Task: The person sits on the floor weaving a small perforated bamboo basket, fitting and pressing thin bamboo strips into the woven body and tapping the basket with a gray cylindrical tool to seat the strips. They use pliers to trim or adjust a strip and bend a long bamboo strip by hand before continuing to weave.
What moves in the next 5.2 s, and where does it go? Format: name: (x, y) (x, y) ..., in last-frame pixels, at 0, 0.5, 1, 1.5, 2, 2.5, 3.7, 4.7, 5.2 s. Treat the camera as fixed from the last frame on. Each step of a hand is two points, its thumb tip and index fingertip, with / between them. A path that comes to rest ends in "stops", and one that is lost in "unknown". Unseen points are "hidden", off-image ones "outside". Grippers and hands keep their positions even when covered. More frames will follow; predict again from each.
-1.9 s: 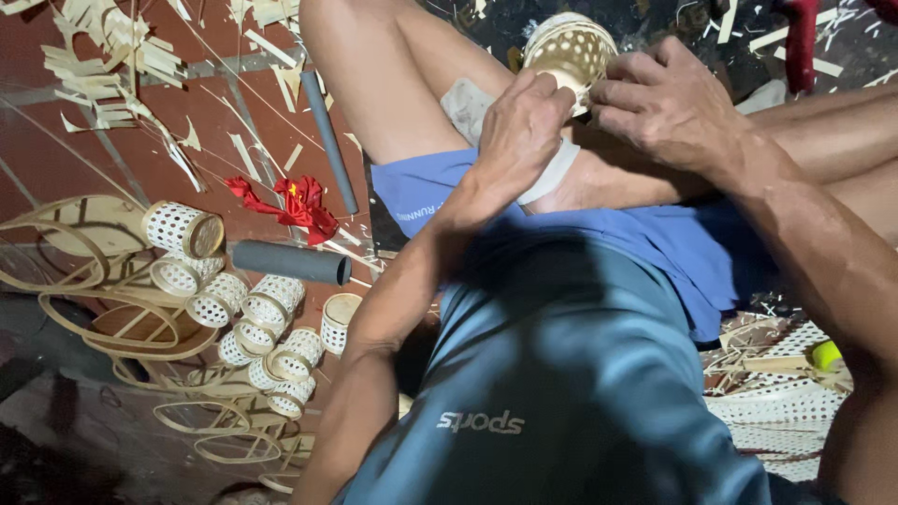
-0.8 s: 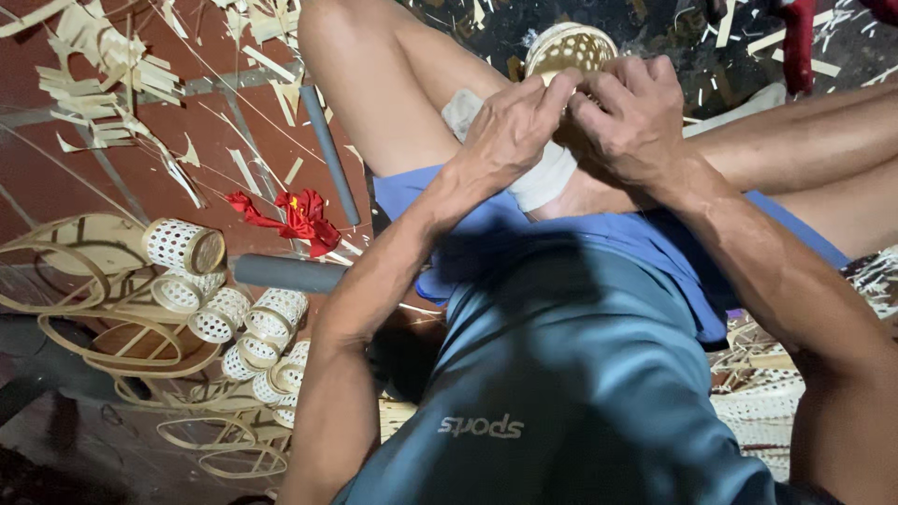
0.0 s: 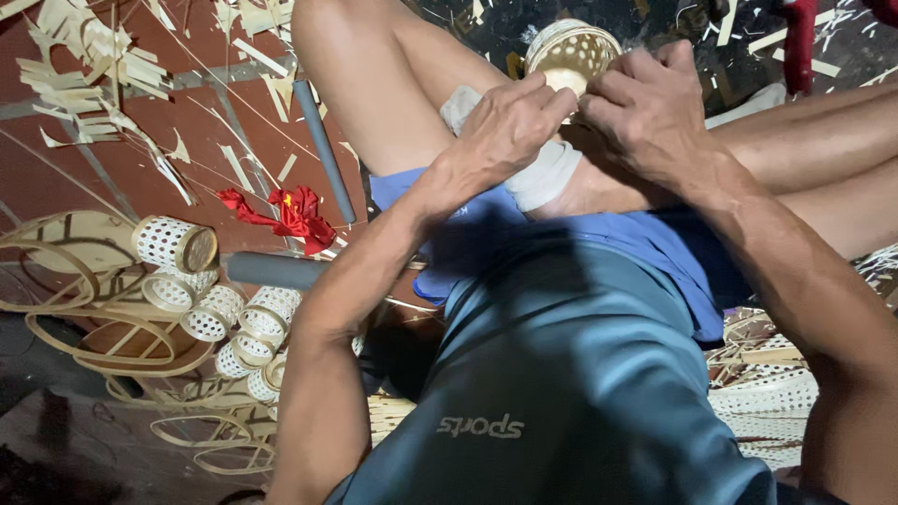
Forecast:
small perforated bamboo basket: (572, 62) (569, 61) (558, 72) (556, 108) (566, 133) (572, 127) (545, 128) (542, 144) (557, 133)
left hand: (555, 125)/(559, 106) (550, 123)/(555, 111) (527, 139)/(549, 111) (539, 176)/(532, 149) (548, 182)/(549, 183) (571, 203)/(558, 193) (533, 170)/(535, 149) (533, 189)/(530, 173) (550, 201)/(544, 180)
right hand: (571, 128)/(593, 110) (608, 129)/(591, 104) (592, 127)/(560, 101) (579, 183)/(568, 156) (586, 220)/(596, 198) (575, 212)/(592, 172) (564, 161)/(594, 143) (571, 187)/(589, 171) (584, 194)/(571, 169)

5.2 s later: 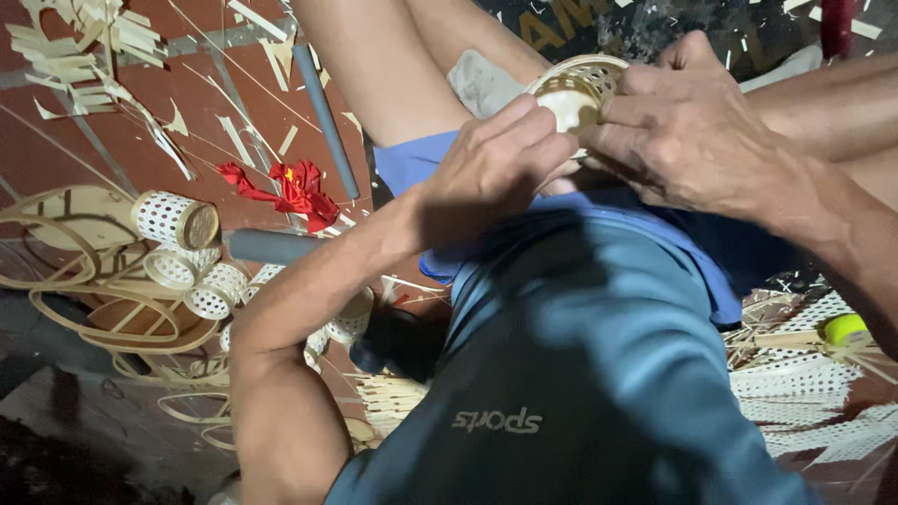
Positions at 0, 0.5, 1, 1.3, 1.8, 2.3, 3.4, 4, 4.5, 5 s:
small perforated bamboo basket: (578, 101) (589, 104) (592, 100) (593, 82) (554, 109) (544, 128) (543, 94) (561, 145) (549, 185) (571, 221)
left hand: (570, 175)/(564, 152) (541, 154)/(522, 136) (550, 154)/(528, 137) (562, 159)/(545, 135) (538, 143)/(524, 101) (521, 138)/(523, 87) (529, 28)/outside (539, 122)/(556, 93) (539, 189)/(548, 166) (574, 145)/(571, 136)
right hand: (604, 169)/(592, 141) (626, 173)/(622, 157) (632, 176)/(606, 154) (637, 151)/(590, 123) (600, 78)/(610, 69) (584, 118)/(597, 98) (575, 33)/(574, 13) (618, 130)/(581, 78) (592, 202)/(591, 169) (589, 161)/(600, 154)

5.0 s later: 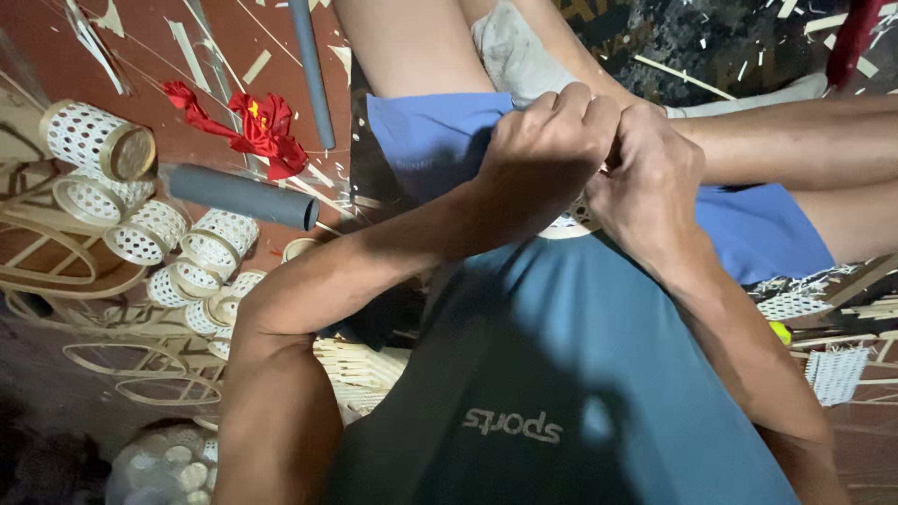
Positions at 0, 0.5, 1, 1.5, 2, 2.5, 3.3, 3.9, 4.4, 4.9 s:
small perforated bamboo basket: (570, 213) (566, 205) (598, 116) (642, 80) (619, 78) outside (598, 53) (644, 15) (637, 12) outside
left hand: (588, 136)/(589, 127) (599, 134)/(591, 119) (605, 141)/(595, 133) (651, 91)/(652, 81) outside outside outside outside outside outside
right hand: (595, 155)/(611, 150) (571, 141)/(609, 137) (631, 150)/(660, 143) (643, 84)/(678, 92) outside outside (652, 25)/outside (685, 18)/outside (676, 13)/outside (677, 5)/outside

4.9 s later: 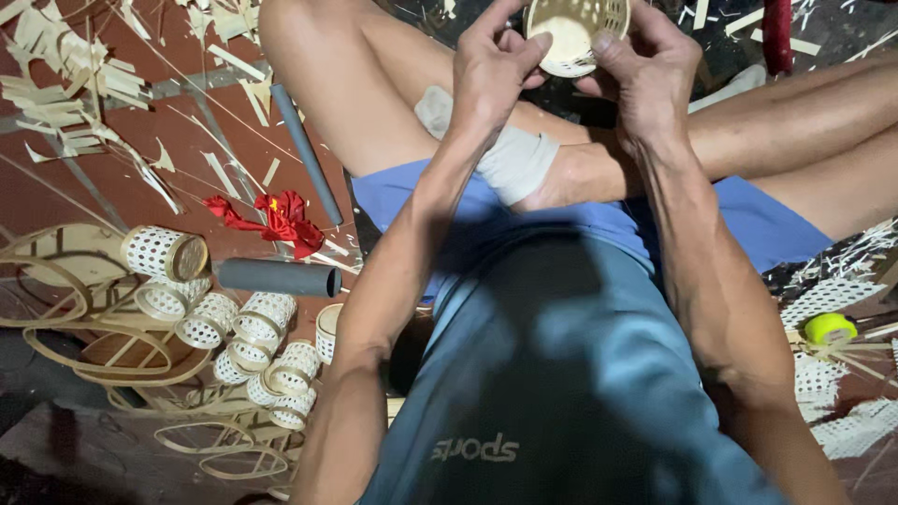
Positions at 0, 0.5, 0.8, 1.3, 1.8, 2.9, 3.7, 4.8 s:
small perforated bamboo basket: (577, 31) (577, 17) (554, 40) (524, 82) (526, 93) (537, 69) (555, 47) (557, 6)
left hand: (547, 37)/(539, 1) (545, 33)/outside (512, 40)/outside (439, 32)/(495, 5) (440, 26)/(506, 16) (494, 137)/(485, 27) (500, 100)/(485, 17) (552, 81)/(540, 76)
right hand: (601, 33)/(604, 1) (605, 30)/outside (629, 12)/(611, 52) (618, 43)/(604, 101) (626, 52)/(614, 114) (636, 61)/(631, 17) (643, 77)/(654, 46) (590, 79)/(603, 61)

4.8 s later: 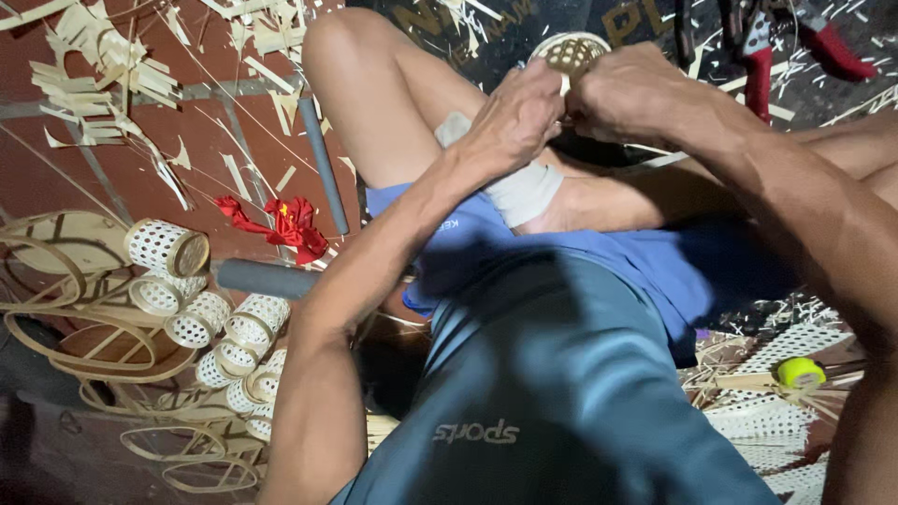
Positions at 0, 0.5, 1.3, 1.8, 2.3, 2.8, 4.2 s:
small perforated bamboo basket: (568, 65) (573, 75) (614, 49) (609, 53) (615, 49) (610, 67) (605, 84)
long flat bamboo strip: hidden hidden hidden hidden hidden (638, 67) (623, 47)
left hand: (558, 128)/(549, 122) (563, 137)/(553, 130) (580, 91)/(584, 85) (574, 99)/(570, 94) (584, 95)/(586, 83) (577, 104)/(600, 19) (601, 33)/(605, 9)
right hand: (593, 129)/(605, 116) (581, 140)/(585, 121) (627, 104)/(624, 95) (610, 110)/(619, 92) (622, 102)/(635, 90) (655, 101)/(669, 102) (627, 63)/(641, 56)

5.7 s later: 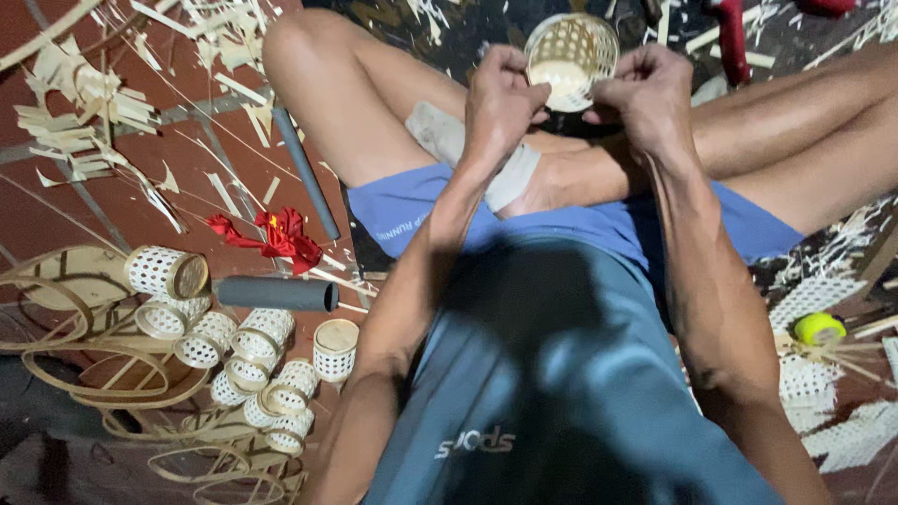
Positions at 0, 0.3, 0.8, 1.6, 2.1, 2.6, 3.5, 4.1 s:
small perforated bamboo basket: (571, 62) (569, 62) (568, 50) (563, 46) (552, 39) stops
left hand: (547, 83)/(529, 63) (545, 91)/(529, 62) (533, 65)/(526, 30) (546, 34)/outside outside outside outside outside
right hand: (592, 80)/(614, 73) (592, 82)/(615, 72) (602, 51)/(614, 47) outside (642, 25)/(632, 17) outside (791, 69)/(788, 42) outside/(631, 15)

